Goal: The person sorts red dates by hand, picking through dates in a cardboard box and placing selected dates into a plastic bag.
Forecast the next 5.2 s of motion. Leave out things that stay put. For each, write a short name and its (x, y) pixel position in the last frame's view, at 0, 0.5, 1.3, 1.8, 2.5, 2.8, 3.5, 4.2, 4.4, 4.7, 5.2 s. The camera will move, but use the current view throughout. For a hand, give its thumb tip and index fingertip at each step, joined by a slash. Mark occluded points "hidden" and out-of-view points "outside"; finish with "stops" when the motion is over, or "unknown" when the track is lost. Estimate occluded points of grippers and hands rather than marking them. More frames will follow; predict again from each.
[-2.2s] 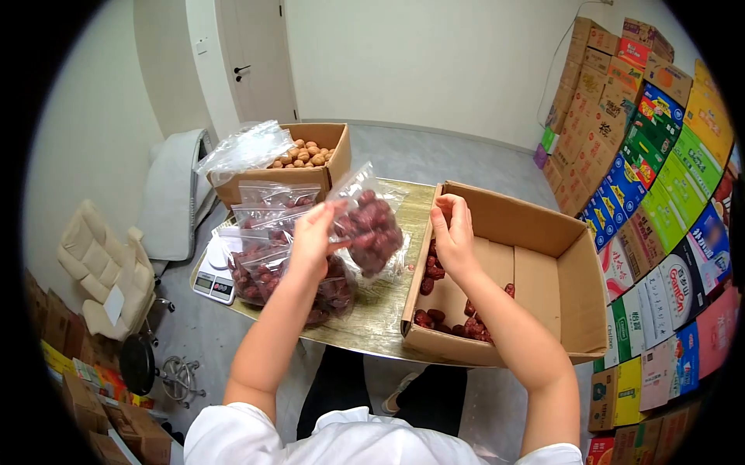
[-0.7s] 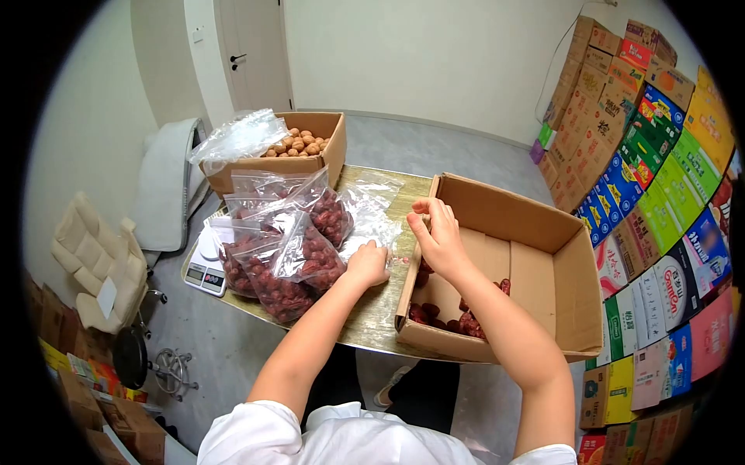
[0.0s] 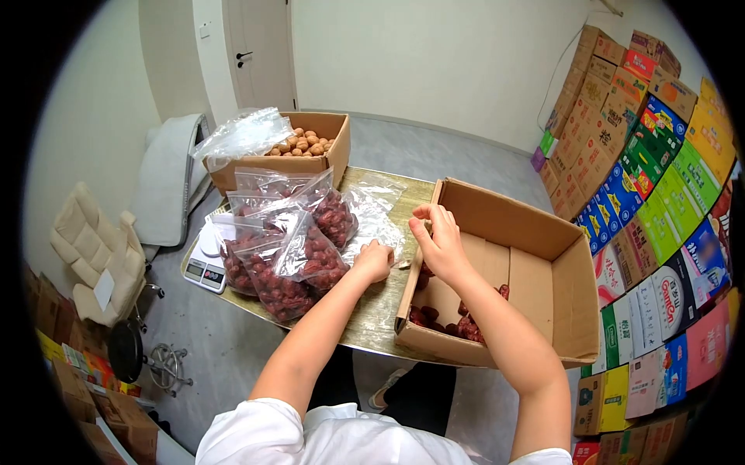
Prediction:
clear zip bag: (376, 228) (382, 219) (397, 252) (395, 277) (389, 256) (382, 267) (387, 283) (377, 279) (383, 281) (388, 274) (392, 260)
handful of red dates: hidden hidden hidden hidden hidden hidden (441, 243) (434, 247) (440, 263) (444, 271) (442, 272)
left hand: (386, 271)/(390, 259) (382, 195)/(387, 186) (380, 257)/(394, 238) (398, 256)/(390, 253) (376, 285)/(378, 281) (358, 278)/(355, 276) (359, 292)/(364, 289) (351, 295)/(352, 290) (359, 293)/(359, 289) (367, 281)/(369, 278) (366, 263)/(366, 264)
right hand: (409, 222)/(416, 215) (419, 213)/(427, 204) (415, 226)/(409, 215) (401, 248)/(395, 242) (411, 243)/(403, 247) (408, 238)/(415, 241) (448, 248)/(449, 235) (427, 252)/(429, 238) (436, 273)/(432, 255) (445, 289)/(435, 264) (438, 291)/(436, 269)

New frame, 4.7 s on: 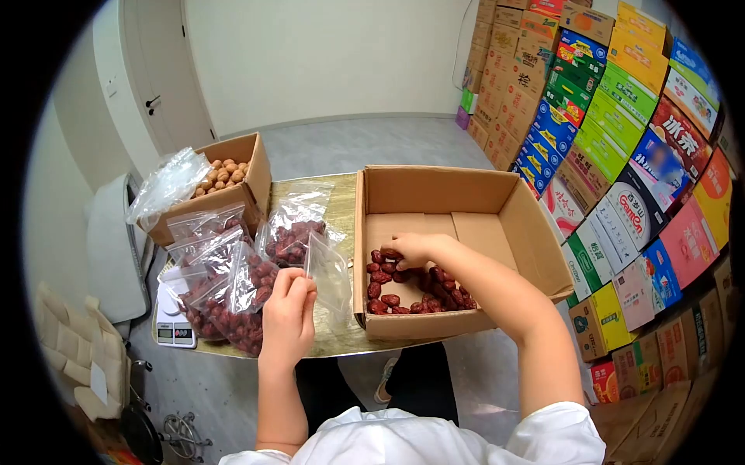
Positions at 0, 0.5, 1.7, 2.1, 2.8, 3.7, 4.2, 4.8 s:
clear zip bag: (329, 279) (327, 265) (333, 276) (335, 287) (331, 287) (326, 289) (310, 283) (322, 288)
handful of red dates: (392, 255) (390, 257) (386, 259) (385, 259) (357, 222) (328, 309) (325, 300) (336, 313)
left hand: (312, 293)/(312, 289) (304, 277)/(304, 277) (318, 295)/(313, 293) (319, 298)/(314, 295) (315, 293)/(310, 291) (309, 292)/(305, 291) (267, 281)/(268, 278) (303, 297)/(308, 286)
right hand: (399, 272)/(381, 251) (392, 276)/(384, 255) (391, 274)/(391, 259) (391, 274)/(392, 260) (369, 242)/(366, 229) (361, 280)/(351, 281) (348, 261)/(343, 258) (385, 269)/(369, 261)

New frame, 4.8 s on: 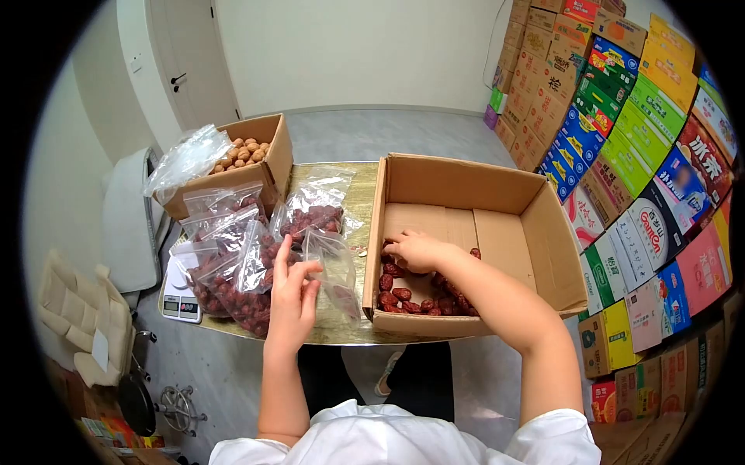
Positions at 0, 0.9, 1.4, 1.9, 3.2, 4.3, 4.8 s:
clear zip bag: (333, 274) (344, 276) stops
handful of red dates: (345, 301) (335, 289) hidden hidden hidden hidden hidden
handful of red dates: (391, 255) (394, 257) (390, 209) (387, 214) hidden hidden hidden
handful of red dates: hidden hidden (393, 278) (393, 278) (390, 272) (392, 269) (380, 205)
left hand: (312, 282)/(318, 271) (315, 289)/(318, 283) (324, 286)/(327, 279) (334, 286)/(335, 279) (322, 291)/(325, 284) (324, 290)/(326, 284) (330, 286)/(331, 281)
right hand: (400, 261)/(384, 252) (402, 261)/(391, 261) (387, 222)/(380, 201) (376, 223)/(374, 212) (392, 281)/(390, 256) (393, 278)/(390, 261) (381, 219)/(377, 205)

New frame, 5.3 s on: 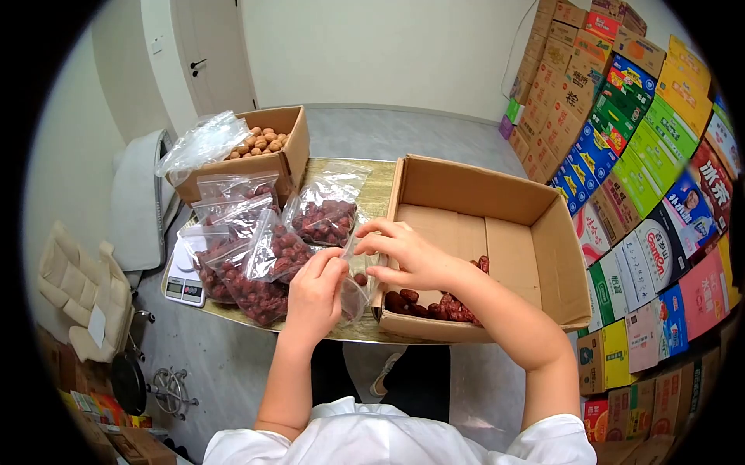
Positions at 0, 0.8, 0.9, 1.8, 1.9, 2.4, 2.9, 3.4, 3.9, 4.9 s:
clear zip bag: (356, 285) (350, 284) (349, 284) (352, 279) (352, 276) (356, 277) (360, 270) stops
handful of red dates: (431, 264) (429, 261) (428, 262) (424, 241) (421, 225) (370, 249) (360, 276) hidden hidden hidden
handful of red dates: hidden hidden hidden hidden hidden hidden hidden (403, 297) (401, 286) (400, 280)
left hand: (338, 274)/(342, 267) (320, 285)/(332, 274) (320, 286)/(333, 274) (322, 279)/(330, 274) (323, 276)/(332, 271) (338, 269)/(346, 260) (333, 269)/(341, 261) (335, 273)/(344, 268) (338, 275)/(347, 269) (338, 279)/(347, 273)
right hand: (372, 273)/(361, 254) (442, 286)/(421, 254) (442, 286)/(418, 255) (429, 255)/(421, 239) (420, 239)/(416, 221) (373, 268)/(363, 238) (382, 230)/(386, 226) (396, 263)/(408, 256) (388, 297)/(404, 282) (403, 292)/(405, 276)

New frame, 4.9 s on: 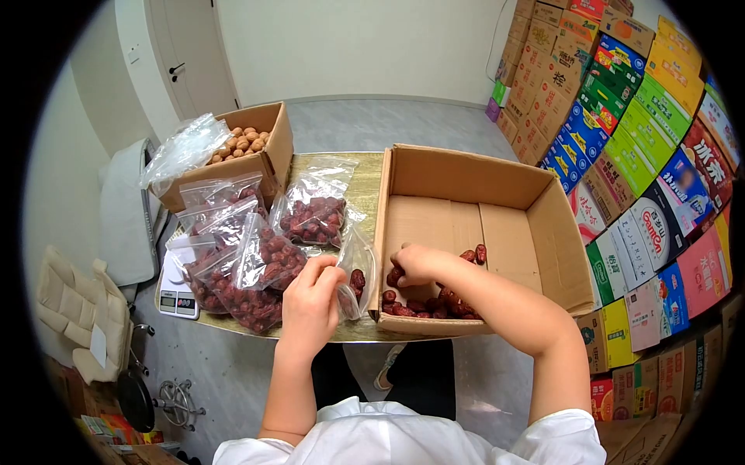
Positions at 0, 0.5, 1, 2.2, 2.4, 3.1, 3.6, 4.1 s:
handful of red dates: (396, 276) (394, 269) (392, 260) hidden hidden hidden hidden hidden
handful of red dates: hidden hidden hidden (394, 259) (396, 255) (400, 254) (376, 214) (352, 280)
left hand: (331, 283)/(340, 277) (330, 283)/(337, 277) (324, 281)/(333, 274) (326, 279)/(329, 271) (327, 279)/(331, 271) (333, 269)/(336, 264) (331, 268)/(337, 260) (327, 268)/(329, 260)
right hand: (400, 288)/(401, 271) (405, 283)/(395, 255) (393, 272)/(388, 249) (398, 272)/(390, 247) (400, 264)/(390, 245) (401, 259)/(394, 251) (366, 232)/(360, 214) (359, 269)/(351, 249)

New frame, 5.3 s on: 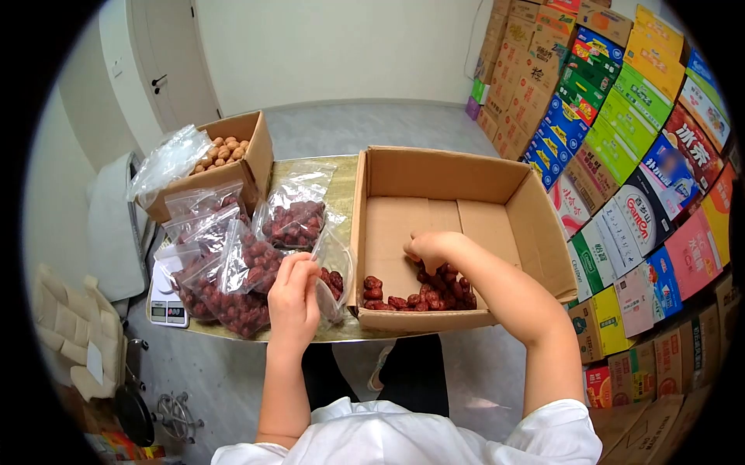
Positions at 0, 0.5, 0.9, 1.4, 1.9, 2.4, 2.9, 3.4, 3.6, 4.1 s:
handful of red dates: (416, 260) (410, 260) (409, 256) (350, 234) (332, 279) hidden hidden hidden hidden hidden
right hand: (434, 276)/(418, 261) (426, 273)/(413, 263) (423, 270)/(413, 261) (363, 251)/(350, 231) (357, 253)/(350, 236) (415, 219)/(417, 210) (444, 255)/(449, 237) (441, 262)/(443, 246) (439, 260)/(440, 242) (439, 253)/(440, 240)

